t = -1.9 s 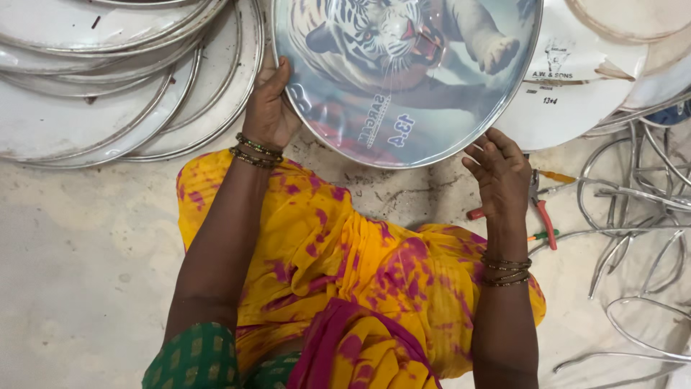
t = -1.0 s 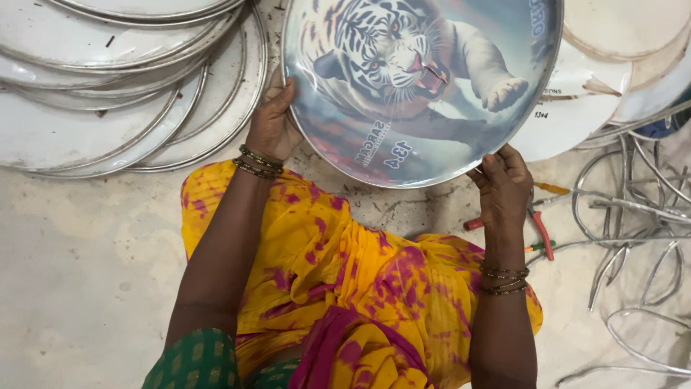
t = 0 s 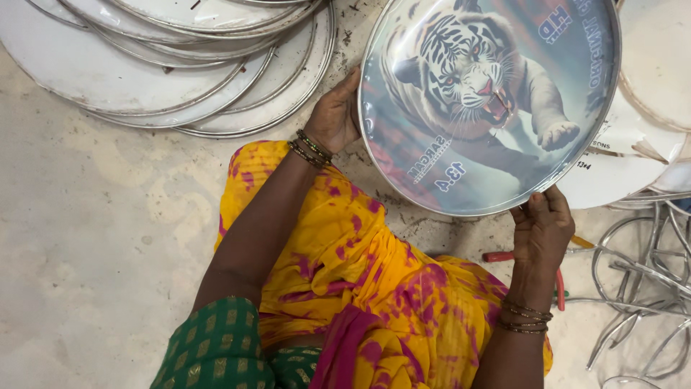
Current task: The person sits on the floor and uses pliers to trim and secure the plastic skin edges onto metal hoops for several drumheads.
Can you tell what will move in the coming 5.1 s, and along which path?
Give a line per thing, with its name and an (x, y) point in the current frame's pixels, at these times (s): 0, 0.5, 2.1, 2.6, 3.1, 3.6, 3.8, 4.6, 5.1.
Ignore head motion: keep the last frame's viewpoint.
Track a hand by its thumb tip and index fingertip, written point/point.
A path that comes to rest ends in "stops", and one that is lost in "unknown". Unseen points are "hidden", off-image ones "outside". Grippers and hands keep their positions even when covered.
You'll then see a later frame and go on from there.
tiger-print drumhead: (489, 92) (502, 91) (519, 148) (492, 130) (518, 141) (511, 116) (501, 103) (506, 91) (487, 82)
large red-handled pliers: (557, 276) (557, 276) (557, 276) (557, 276) (544, 254) outside (603, 256) (501, 209) (471, 186)
left hand: (355, 69)/(382, 64) (357, 73)/(383, 70) (410, 75)/(430, 83) (418, 73)/(438, 68) (428, 76)/(448, 64) (390, 59)/(415, 44) (378, 58)/(408, 44) (371, 53)/(404, 55) (365, 54)/(385, 75)
right hand: (536, 190)/(540, 175) (542, 192)/(549, 177) (671, 302)/(672, 294) (497, 264)/(509, 266) (498, 263)/(505, 266) (633, 295)/(618, 261) (537, 289)/(519, 272) (461, 256)/(441, 228) (444, 237)/(444, 218)

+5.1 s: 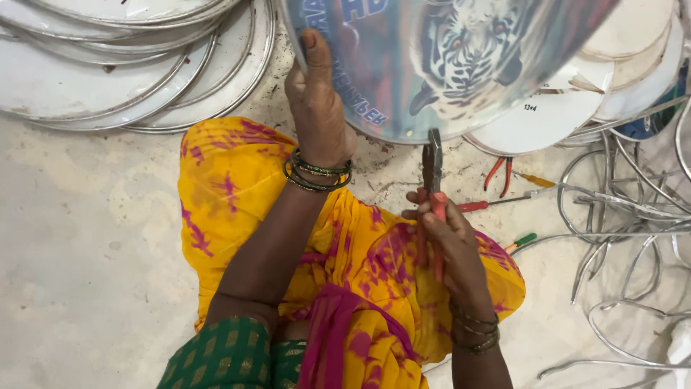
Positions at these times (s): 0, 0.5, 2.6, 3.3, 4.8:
tiger-print drumhead: (443, 52) (413, 26) outside (464, 119) outside
large red-handled pliers: (433, 197) (457, 162) (526, 172) (531, 203) (481, 169)
left hand: (307, 42)/(335, 61) (288, 1)/outside outside (403, 169)/(404, 166) outside
right hand: (426, 218)/(423, 198) (419, 188)/(420, 186) (441, 174)/(446, 164) (411, 198)/(413, 166) (407, 179)/(410, 183)

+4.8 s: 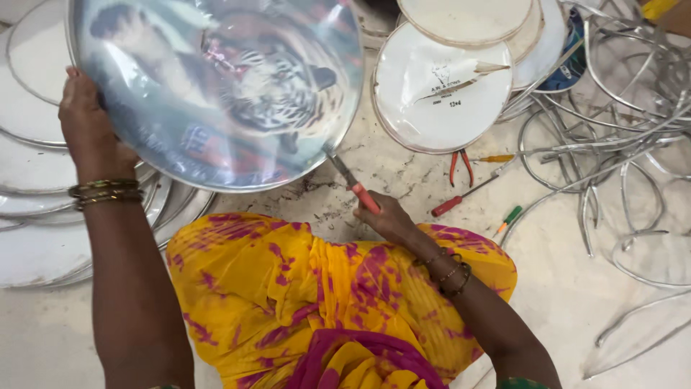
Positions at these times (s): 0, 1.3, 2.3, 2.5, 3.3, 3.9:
tiger-print drumhead: (218, 78) (247, 82) (211, 98) (291, 145) (225, 67) (404, 115)
large red-handled pliers: (355, 186) (341, 178) (319, 211) (296, 247) (353, 180) (368, 185)
left hand: (85, 78)/(113, 75) (173, 136)/(172, 113) (136, 156)/(136, 157) (283, 186)/(287, 196) (129, 105)/(129, 82) (373, 148)/(369, 138)
right hand: (355, 213)/(363, 214) (348, 205)/(352, 208) (330, 236)/(330, 218) (314, 265)/(311, 237) (353, 206)/(355, 207) (364, 202)/(370, 209)

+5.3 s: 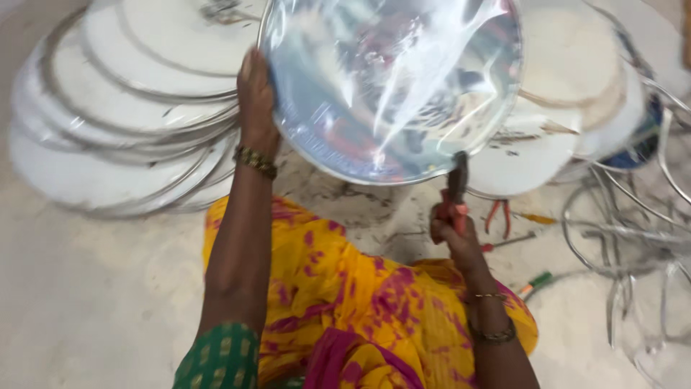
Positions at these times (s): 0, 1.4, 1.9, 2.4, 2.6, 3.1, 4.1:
tiger-print drumhead: (391, 70) (412, 120) (449, 110) (428, 63) (522, 165) (440, 77) (449, 112)
large red-handled pliers: (457, 200) (442, 200) (479, 194) (441, 182) (429, 194) (426, 190) (500, 184)
left hand: (261, 58)/(275, 52) (340, 166)/(344, 171) (345, 133)/(353, 140) (409, 48)/(405, 10) (533, 220)/(552, 208) (410, 91)/(407, 60) (358, 127)/(364, 132)
right hand: (435, 222)/(434, 219) (423, 233)/(424, 209) (445, 222)/(445, 204) (428, 211)/(427, 212) (427, 216)/(426, 219) (424, 216)/(424, 219) (469, 210)/(468, 191)

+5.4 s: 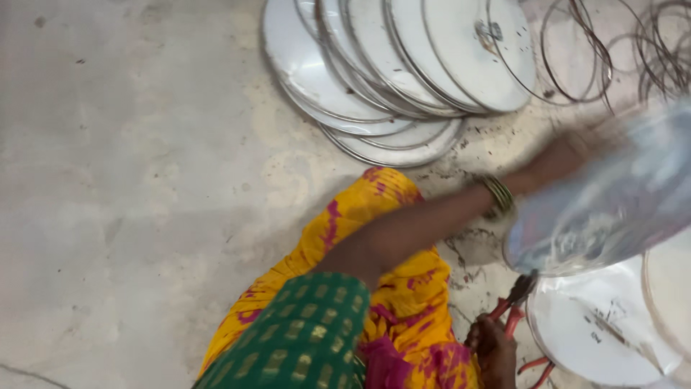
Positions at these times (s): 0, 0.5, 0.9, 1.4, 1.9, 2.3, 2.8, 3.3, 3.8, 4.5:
tiger-print drumhead: (610, 194) (594, 298) (579, 295) (563, 299) (568, 294) (566, 291) (567, 292) (568, 300) (567, 299) (581, 303)
large red-handled pliers: (510, 308) (574, 350) (583, 372) (578, 368) (584, 366) (582, 363) (583, 364) (579, 372) (576, 371) (585, 369)
white drumhead marked N.S: hidden hidden hidden hidden (355, 60) (355, 60) (355, 60) (315, 32) (349, 52) (381, 38)
stack of white drumheads: (421, 49) (421, 49) (421, 49) (421, 49) (448, 55) (440, 57) (524, 82) stops
left hand: (601, 147)/(601, 119) (471, 237)/(465, 242) (489, 163)/(481, 164) (362, 77)/(346, 85) (438, 97)/(397, 85) (411, 104)/(380, 85) (346, 94)/(347, 95) (319, 38)/(327, 56) (308, 9)/(312, 21) (412, 22)/(402, 30)
right hand: (488, 319)/(481, 319) (522, 345)/(544, 331) (545, 362)/(537, 354) (544, 353)/(538, 347) (556, 349)/(542, 342) (555, 344)/(540, 340) (554, 347)/(539, 343) (550, 356)/(539, 349) (545, 353)/(537, 347) (554, 354)/(543, 352)

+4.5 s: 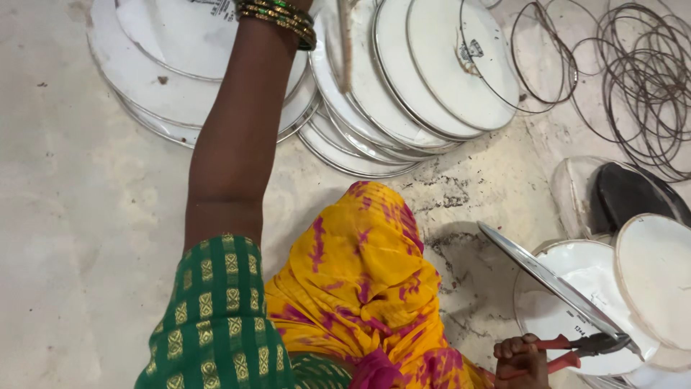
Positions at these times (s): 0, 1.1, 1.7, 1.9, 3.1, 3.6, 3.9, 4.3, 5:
tiger-print drumhead: (559, 287) (554, 279) (566, 278) (585, 276) (585, 360) (561, 214) (556, 320) (620, 222) (537, 380)
large red-handled pliers: (567, 351) (559, 344) (553, 346) (557, 359) hidden (518, 311) (529, 345) (532, 337) hidden
white drumhead marked N.S: (344, 38) (395, 56) (442, 46) stops
left hand: (377, 21)/(368, 29) (392, 136)/(394, 136) (446, 138)/(427, 143) (482, 169)/(455, 187) (532, 370)/outside (472, 161)/(460, 166) (459, 291)/(444, 290) (538, 112)/(535, 129) outside
right hand: (537, 339)/(527, 338) (529, 341)/(522, 334) (515, 341)/(520, 331) (510, 346)/(536, 337) (464, 301)/(456, 302) (488, 318)/(500, 305) (497, 329)/(512, 325) (501, 328)/(506, 326) (482, 314)/(468, 306)

